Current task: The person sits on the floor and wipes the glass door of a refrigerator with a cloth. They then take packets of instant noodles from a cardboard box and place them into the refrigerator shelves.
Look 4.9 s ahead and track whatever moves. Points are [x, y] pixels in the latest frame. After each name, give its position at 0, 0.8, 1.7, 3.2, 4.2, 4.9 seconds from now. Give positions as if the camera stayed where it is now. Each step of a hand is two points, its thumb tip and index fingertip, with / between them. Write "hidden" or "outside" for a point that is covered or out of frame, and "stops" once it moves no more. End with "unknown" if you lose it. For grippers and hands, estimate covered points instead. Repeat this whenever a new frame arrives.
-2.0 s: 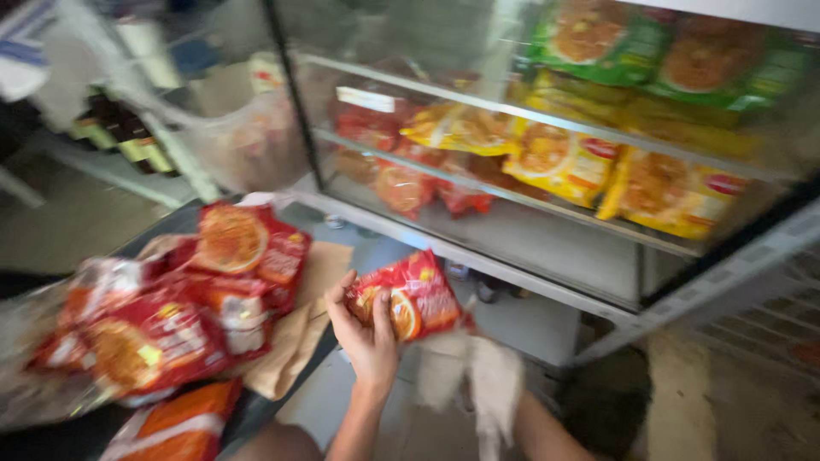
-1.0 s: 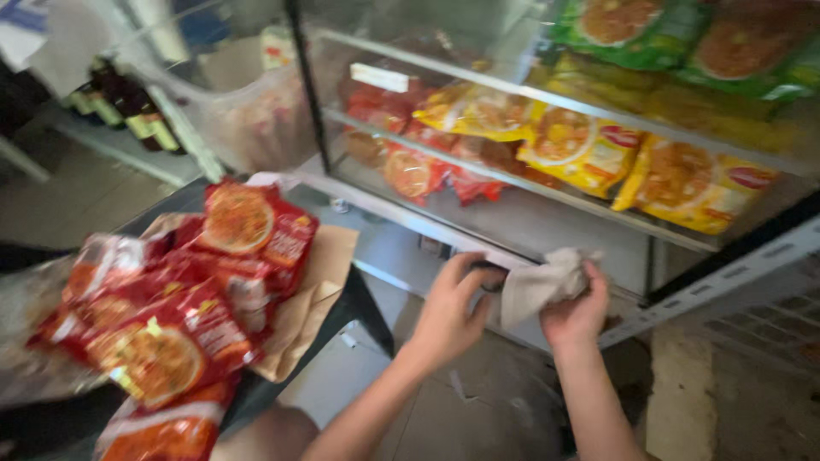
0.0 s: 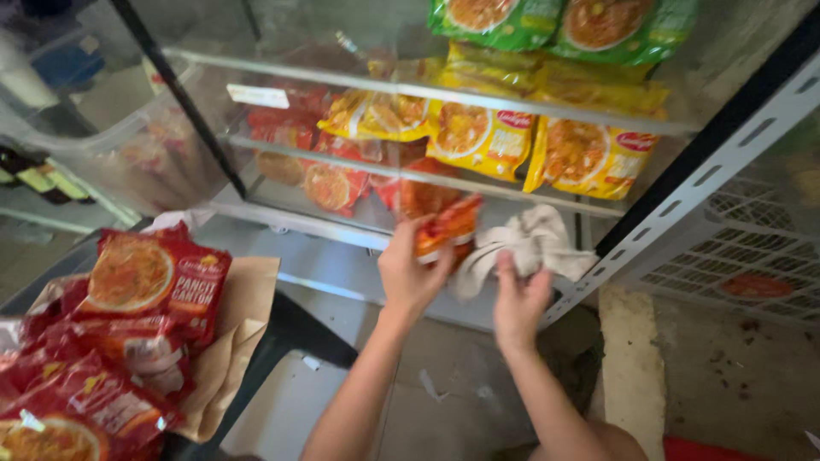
white cloth: [525, 250] [381, 294] [428, 348] [496, 244] [432, 299] [419, 380]
red and orange noodle packet: [446, 230] [415, 360] outside outside stops
dark red noodle packet: hidden [390, 184] [390, 184] [438, 176] [420, 259] [312, 301]
left hand: [447, 243]/[431, 224] [361, 323]/[363, 313] [89, 420]/[15, 399] [475, 218]/[458, 186] [422, 299]/[409, 287] [253, 295]/[236, 300]
right hand: [495, 263]/[510, 245] [411, 316]/[392, 316] [422, 305]/[400, 305] [521, 236]/[508, 227] [440, 293]/[445, 279] [416, 334]/[395, 333]

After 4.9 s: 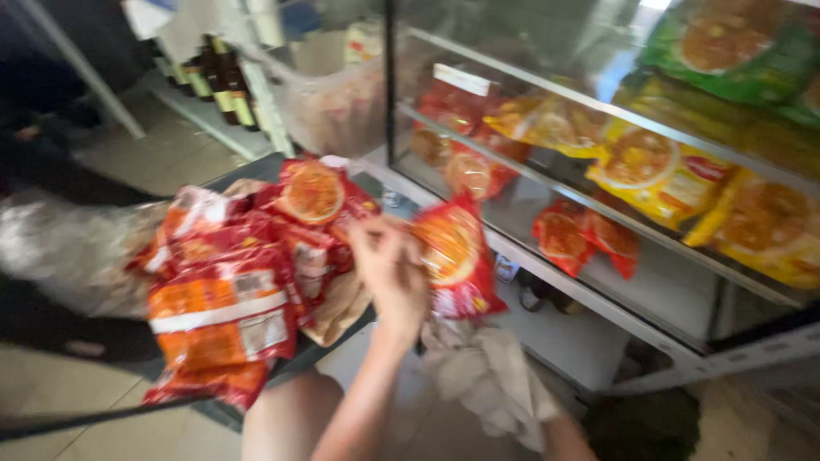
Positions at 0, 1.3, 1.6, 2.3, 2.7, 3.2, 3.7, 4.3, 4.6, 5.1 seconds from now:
white cloth: [487, 378] [596, 332] [585, 371] [643, 287] [535, 215] [549, 232] [563, 250] [545, 279] [592, 278] [380, 177]
dark red noodle packet: [455, 259] [255, 233] stops
small bright red noodle packets: [583, 238] [571, 240] [581, 269] [475, 337] [479, 340] [466, 342] [473, 347] [480, 344] [475, 345] [485, 332]
left hand: [399, 240]/[387, 239] [551, 253]/[551, 262] [546, 273]/[549, 276] [463, 328]/[468, 334] [464, 332]/[468, 333] [451, 339]/[457, 338] [457, 341]/[464, 342] [465, 337]/[473, 336] [466, 341]/[468, 344] [483, 352]/[486, 333]
right hand: [498, 335]/[475, 328] [589, 294]/[610, 255] [557, 332]/[555, 290] [641, 284]/[661, 269] [538, 213]/[541, 201] [647, 245]/[660, 233] [571, 268]/[570, 261] [567, 303]/[565, 278] [584, 306]/[573, 279] [361, 191]/[358, 175]

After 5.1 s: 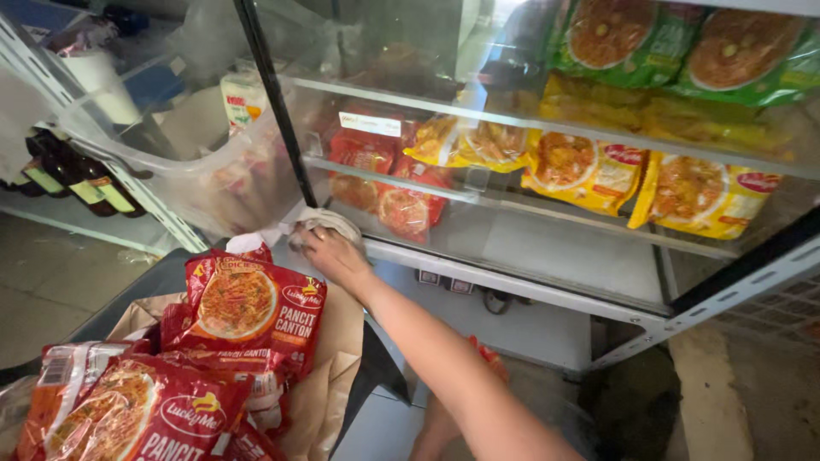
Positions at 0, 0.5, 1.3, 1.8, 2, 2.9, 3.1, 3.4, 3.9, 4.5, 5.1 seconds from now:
white cloth: [325, 228] [526, 290] [582, 284] [625, 295] [627, 263] [640, 283] [513, 259] [657, 289] [616, 303] [548, 295] [583, 246]
small bright red noodle packets: [487, 359] [481, 378] [488, 382] [489, 382] [488, 383] [483, 382] [480, 375] [481, 355] [471, 344] [464, 348] [466, 350]
left hand: [492, 382]/[487, 358] [478, 382]/[473, 378] [481, 382]/[480, 384] [480, 383]/[479, 381] [480, 384]/[481, 377] [475, 377]/[475, 370] [472, 373]/[470, 368] [459, 355]/[466, 350] [442, 344]/[449, 332] stops
right hand: [309, 250]/[301, 233] [555, 311]/[533, 293] [578, 300]/[588, 274] [616, 258]/[632, 234] [625, 230]/[629, 218] [598, 279]/[586, 262] [544, 283]/[521, 264] [639, 320]/[618, 278] [625, 332]/[608, 297] [563, 307]/[549, 279] [589, 227]/[586, 203]

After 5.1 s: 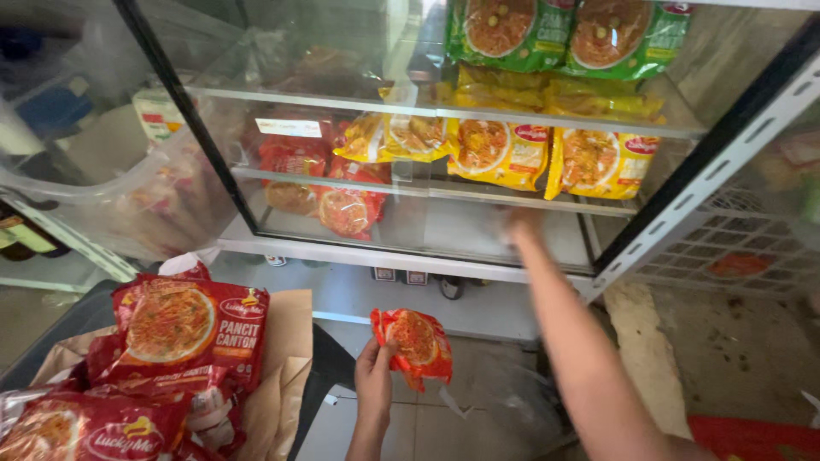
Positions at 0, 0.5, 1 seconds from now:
white cloth: [510, 230] [439, 240] [543, 264]
small bright red noodle packets: [414, 344] [409, 343] [433, 384]
left hand: [392, 343]/[398, 334] [389, 342]/[395, 334] [436, 379]/[429, 376]
right hand: [513, 212]/[508, 191] [444, 242]/[421, 238] [572, 280]/[557, 262]

